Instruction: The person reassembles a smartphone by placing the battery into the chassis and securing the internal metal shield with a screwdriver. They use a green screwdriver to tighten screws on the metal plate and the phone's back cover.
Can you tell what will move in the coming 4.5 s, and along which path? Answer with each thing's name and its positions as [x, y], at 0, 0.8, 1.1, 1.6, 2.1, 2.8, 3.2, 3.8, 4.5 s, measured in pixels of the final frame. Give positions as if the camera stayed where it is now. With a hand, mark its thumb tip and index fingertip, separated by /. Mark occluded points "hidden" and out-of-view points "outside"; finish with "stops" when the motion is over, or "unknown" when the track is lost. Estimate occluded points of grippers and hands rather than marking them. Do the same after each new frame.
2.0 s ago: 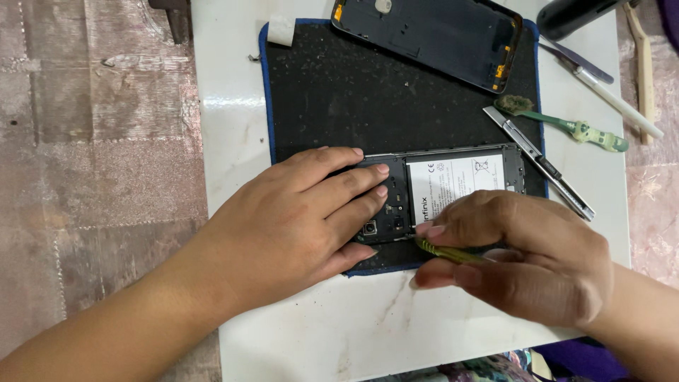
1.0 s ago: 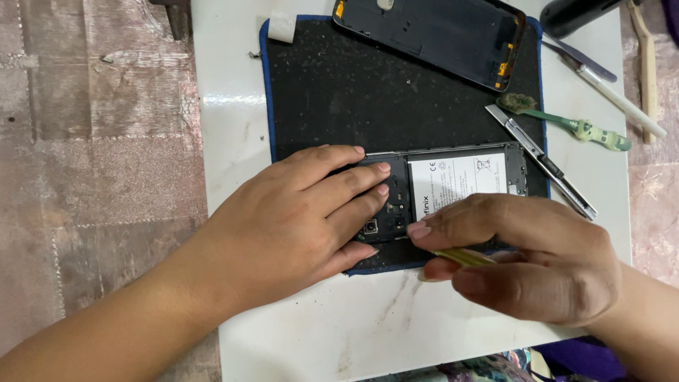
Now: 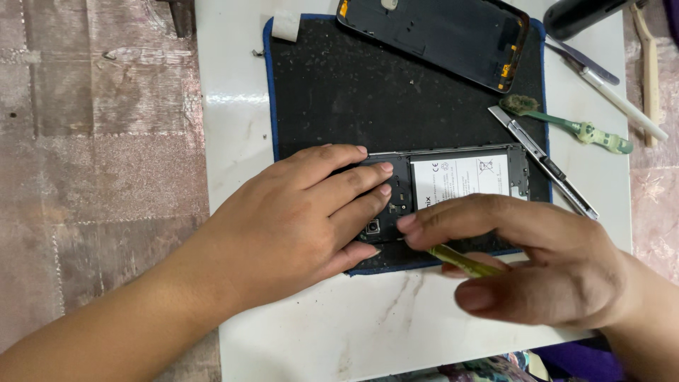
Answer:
green screwdriver: [467, 264] [495, 223] [491, 208] [487, 208] [455, 216] [460, 215] [452, 221] [457, 214] [558, 188]
right hand: [466, 300]/[468, 289] [482, 232]/[511, 209] [481, 229]/[512, 187] [462, 227]/[512, 183] [442, 251]/[466, 200] [462, 238]/[483, 217] [434, 234]/[461, 216] [451, 219]/[476, 209] [515, 190]/[610, 111]

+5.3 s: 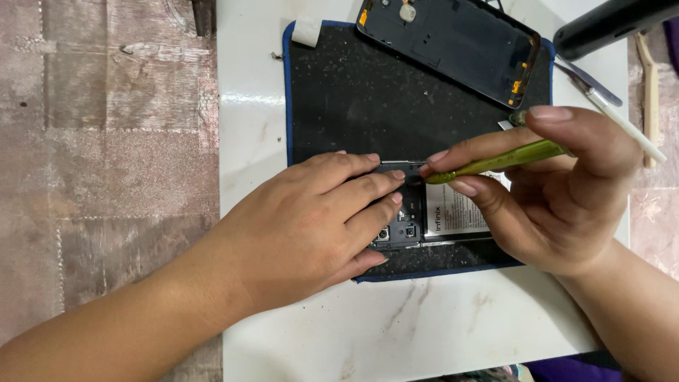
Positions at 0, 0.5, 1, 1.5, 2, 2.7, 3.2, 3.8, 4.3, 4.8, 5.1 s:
green screwdriver: [496, 162] [496, 164] [464, 187] [470, 178] [459, 185] [474, 188] [459, 182] [500, 168] [506, 144] [499, 146] [489, 153]
right hand: [465, 172]/[524, 106] [462, 177]/[523, 115] [438, 221]/[463, 169] [441, 222]/[483, 145] [443, 219]/[479, 165] [453, 216]/[469, 195] [439, 202]/[465, 169] [471, 182]/[524, 143] [470, 159]/[549, 89] [465, 160]/[533, 100] [459, 168]/[524, 116]

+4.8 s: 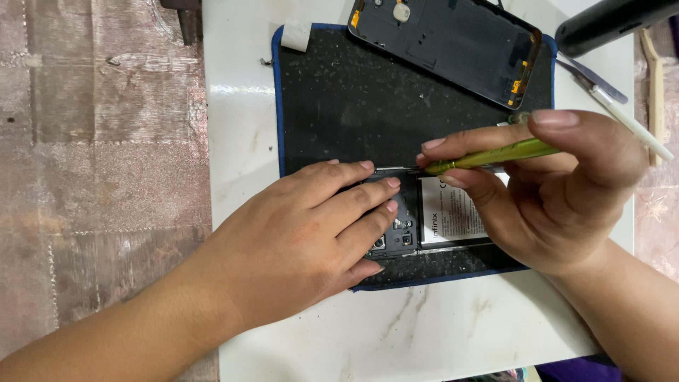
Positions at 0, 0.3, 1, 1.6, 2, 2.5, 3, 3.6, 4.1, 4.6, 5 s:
green screwdriver: [494, 155] [485, 162] [462, 161] [462, 163] [454, 166] [454, 165] [445, 172] [546, 199] [484, 255] [477, 251] [472, 254]
left hand: [374, 278]/[389, 209] [373, 275]/[388, 209] [376, 278]/[391, 214] [375, 279]/[393, 214] [376, 278]/[392, 216] [376, 278]/[395, 211] [376, 282]/[378, 190] stops
right hand: [461, 168]/[528, 110] [455, 175]/[519, 126] [418, 180]/[476, 125] [427, 187]/[473, 123] [435, 173]/[461, 141] [426, 193]/[469, 138] [440, 177]/[466, 156] [507, 229]/[565, 129] [498, 259]/[439, 248] [517, 244]/[434, 245] [516, 241]/[432, 245]

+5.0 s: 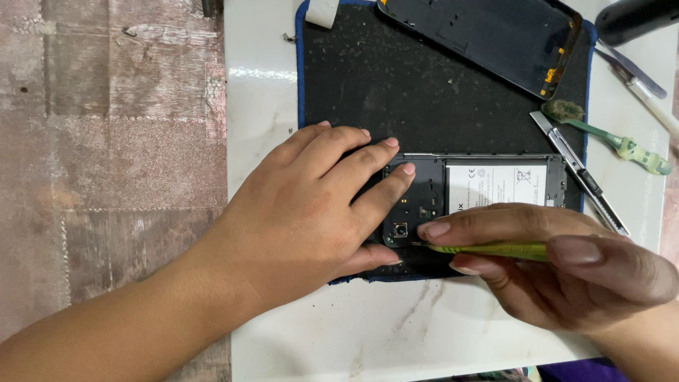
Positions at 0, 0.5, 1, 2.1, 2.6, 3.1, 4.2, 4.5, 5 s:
green screwdriver: [499, 250] [520, 288] [487, 292] [481, 288] [482, 286] [483, 309] [617, 61] [552, 21] [519, 12]
right hand: [550, 240]/[454, 238] [449, 272]/[449, 270] [499, 360]/[475, 334] [467, 352]/[483, 336] [444, 319]/[463, 308] [445, 329]/[455, 306] [574, 77]/[578, 62] [491, 33]/[501, 13] [475, 23]/[487, 12]

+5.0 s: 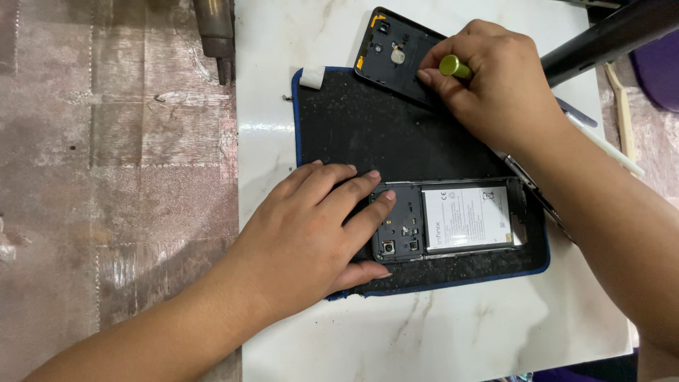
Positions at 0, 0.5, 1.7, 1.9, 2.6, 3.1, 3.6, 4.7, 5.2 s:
green screwdriver: [455, 67] [458, 79] [479, 139] [464, 203] [428, 229] [423, 247] [507, 123] [438, 96] [418, 260]
left hand: [382, 281]/[384, 197] [382, 279]/[385, 197] [380, 281]/[385, 179] [381, 284]/[388, 161] [383, 280]/[364, 125] [382, 279]/[365, 127] stops
right hand: [425, 77]/[431, 68] [461, 86]/[450, 71] [443, 129]/[437, 122] [428, 192]/[413, 175] [419, 215]/[384, 194] [416, 213]/[383, 196] [444, 115]/[452, 102] [440, 94]/[429, 81] [407, 232]/[383, 220]

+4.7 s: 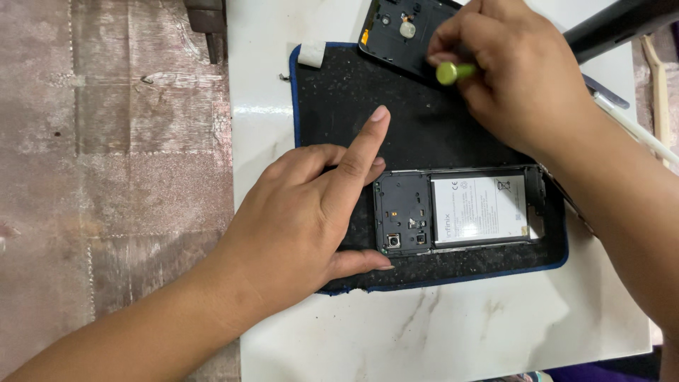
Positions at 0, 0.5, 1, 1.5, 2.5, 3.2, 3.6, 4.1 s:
green screwdriver: [454, 72] [424, 255] [418, 265] [445, 266] [567, 100] [561, 135] [550, 130] [580, 136]
black phone back cover: [430, 45] [430, 45] [430, 45] [430, 45] [473, 39] [472, 52] [467, 51] [474, 97]
right hand: [457, 70]/[445, 56] [413, 224]/[387, 211] [409, 233]/[382, 213] [425, 234]/[389, 215] [502, 109]/outside [508, 93]/[584, 12] [517, 88]/[578, 7] [566, 80]/[554, 55]

